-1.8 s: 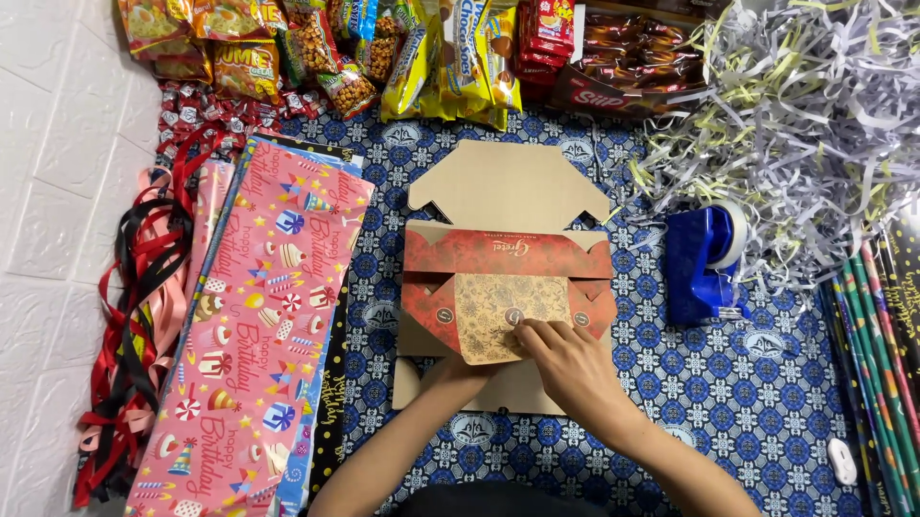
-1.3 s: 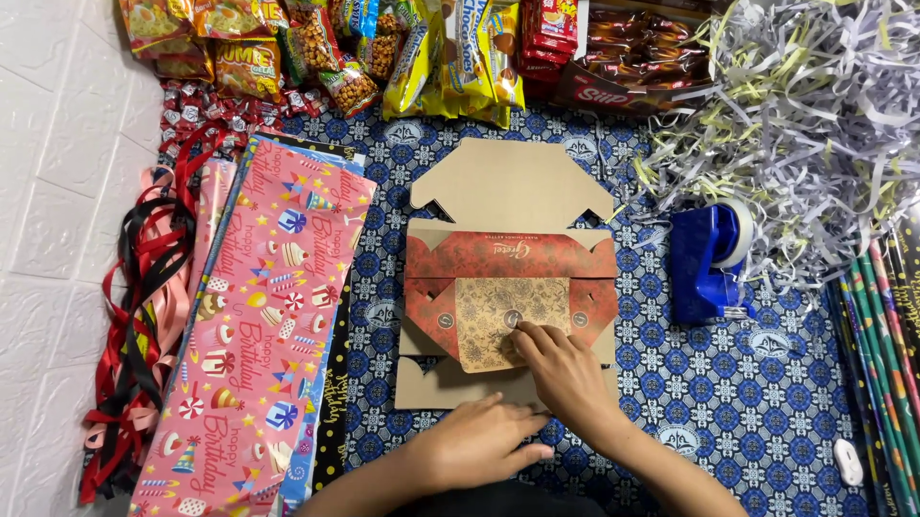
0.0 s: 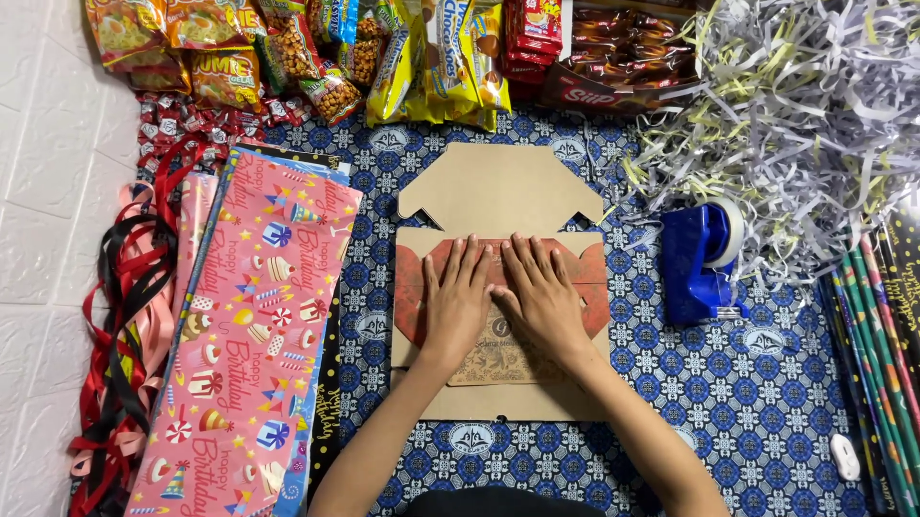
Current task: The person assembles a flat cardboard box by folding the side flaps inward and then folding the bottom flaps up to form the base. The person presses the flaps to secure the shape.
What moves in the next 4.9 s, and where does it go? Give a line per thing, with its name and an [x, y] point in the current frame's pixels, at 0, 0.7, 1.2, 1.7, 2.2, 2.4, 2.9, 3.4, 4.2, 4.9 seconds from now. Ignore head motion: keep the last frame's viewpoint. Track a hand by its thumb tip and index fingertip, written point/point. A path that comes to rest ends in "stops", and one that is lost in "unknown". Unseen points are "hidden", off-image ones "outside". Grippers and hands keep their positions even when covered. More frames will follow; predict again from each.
left hand: [490, 288]/[490, 249] [491, 286]/[491, 249] [489, 285]/[490, 248] [489, 284]/[490, 247] [487, 276]/[483, 242] [487, 274]/[483, 242] [491, 274]/[477, 240] [489, 275]/[472, 240] [490, 276]/[462, 238] [489, 275]/[481, 242]
right hand: [493, 290]/[505, 244] [498, 283]/[496, 245] [497, 282]/[495, 245] [497, 283]/[496, 245] [492, 275]/[488, 241] [495, 272]/[490, 242] [499, 269]/[492, 242] [513, 265]/[502, 244] stops

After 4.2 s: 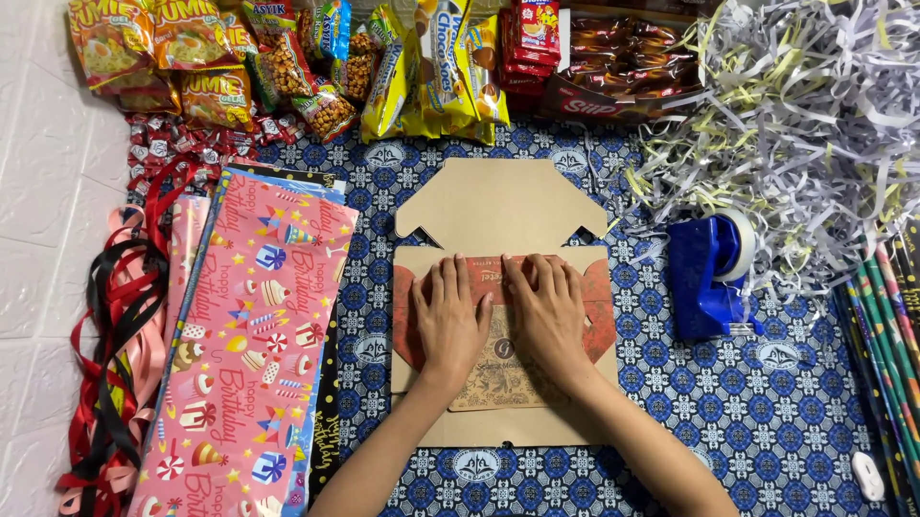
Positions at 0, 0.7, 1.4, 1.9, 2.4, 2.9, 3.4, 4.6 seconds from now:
left hand: [491, 297]/[462, 258] [490, 296]/[481, 261] [505, 299]/[486, 261] [506, 294]/[489, 260] [498, 294]/[476, 262] [500, 297]/[466, 261] [501, 294]/[466, 261] [499, 298]/[474, 261]
right hand: [515, 285]/[507, 259] [516, 283]/[519, 259] [515, 288]/[502, 264] [513, 289]/[501, 263] [517, 287]/[506, 261] [518, 287]/[505, 262] [520, 280]/[521, 259] [535, 278]/[534, 259]

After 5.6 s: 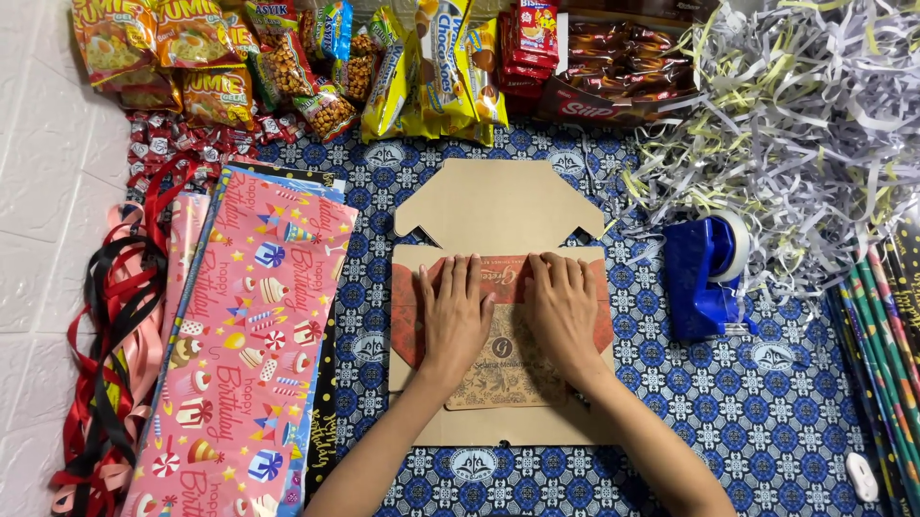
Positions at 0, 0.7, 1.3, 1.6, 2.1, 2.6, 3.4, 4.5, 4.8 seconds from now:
right hand: [533, 278]/[534, 258] [511, 282]/[510, 259] [509, 287]/[501, 264] [507, 287]/[496, 263] [505, 290]/[496, 263] [510, 288]/[501, 261] [512, 283]/[513, 259] [511, 285]/[505, 262] [511, 286]/[504, 262]

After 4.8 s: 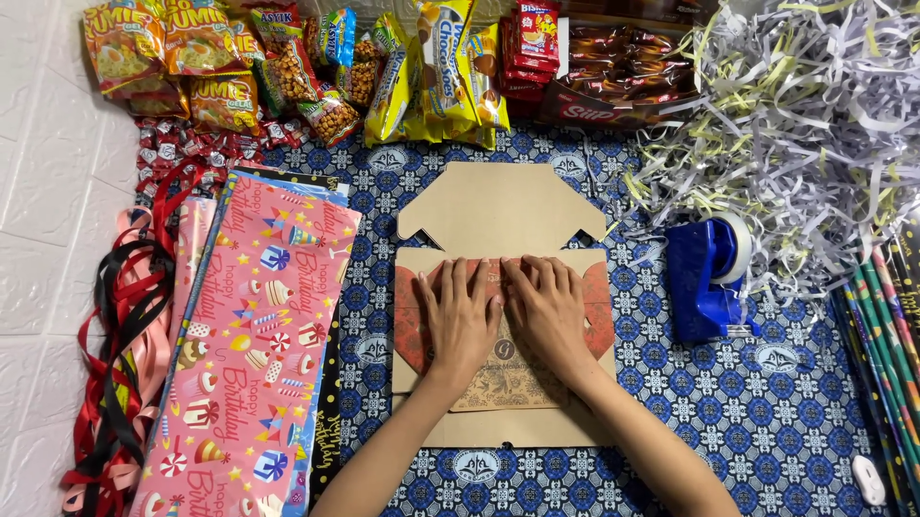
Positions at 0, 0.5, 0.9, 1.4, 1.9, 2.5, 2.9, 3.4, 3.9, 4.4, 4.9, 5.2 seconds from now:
left hand: [496, 300]/[486, 264] [495, 301]/[483, 264] [499, 301]/[472, 262] [500, 303]/[468, 263] [489, 309]/[459, 265] [491, 311]/[470, 261] [482, 316]/[469, 262] [484, 315]/[489, 261] [497, 315]/[478, 262] [493, 312]/[467, 261] [491, 310]/[456, 261] [487, 316]/[460, 267]
right hand: [513, 288]/[506, 264] [513, 287]/[523, 262] [512, 289]/[521, 263] [518, 297]/[532, 263] [518, 306]/[532, 263] [495, 311]/[504, 261] [483, 309]/[489, 262] [486, 309]/[492, 264] [500, 308]/[508, 263] [516, 302]/[537, 259] [519, 315]/[546, 270] [520, 314]/[546, 270]

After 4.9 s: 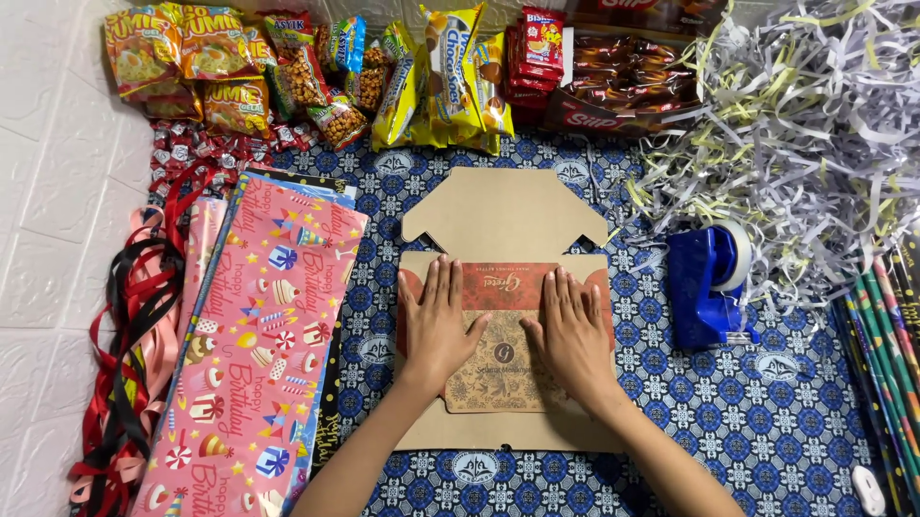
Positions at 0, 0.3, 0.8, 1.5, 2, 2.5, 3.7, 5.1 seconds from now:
left hand: [492, 313]/[458, 264] [488, 319]/[462, 270] [501, 348]/[467, 291] [514, 328]/[497, 281] [511, 331]/[497, 282] [490, 310]/[481, 266] [489, 310]/[489, 267] [430, 431]/[449, 399]
right hand: [519, 319]/[547, 275] [520, 318]/[546, 275] [517, 329]/[541, 282] [509, 344]/[526, 294] [505, 317]/[515, 269] [507, 314]/[517, 267] [493, 314]/[505, 264] [553, 359]/[538, 343]

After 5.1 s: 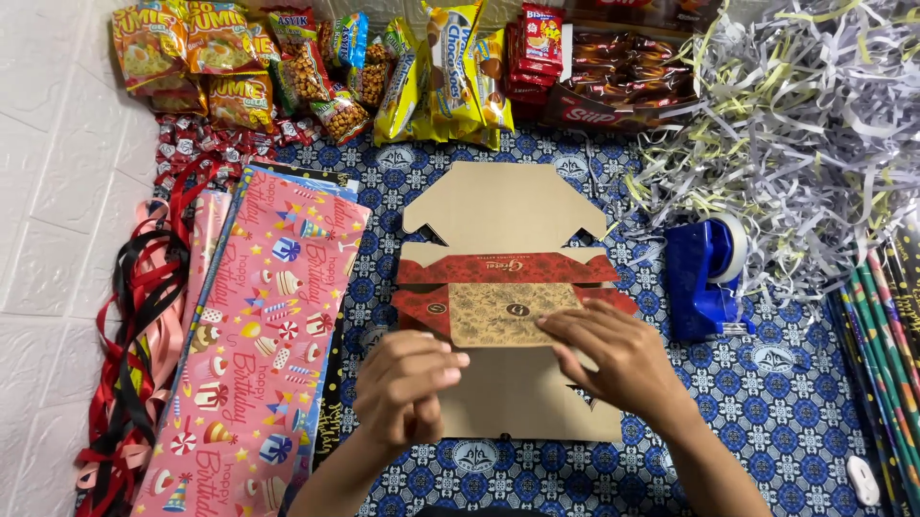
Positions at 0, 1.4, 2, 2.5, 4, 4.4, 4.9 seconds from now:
red and tan printed cardboard box: [509, 306] [498, 300] [494, 309] stops
left hand: [434, 406]/[452, 377] [524, 338]/[525, 294] [527, 342]/[524, 299] [524, 333]/[513, 311] [504, 284]/[511, 262] [506, 291]/[510, 266] [467, 331]/[456, 317]
right hand: [553, 344]/[538, 328] [589, 220]/[592, 213] [545, 301]/[528, 282] [517, 334]/[495, 308] [500, 342]/[498, 314] [501, 357]/[498, 316] [510, 350]/[501, 312]

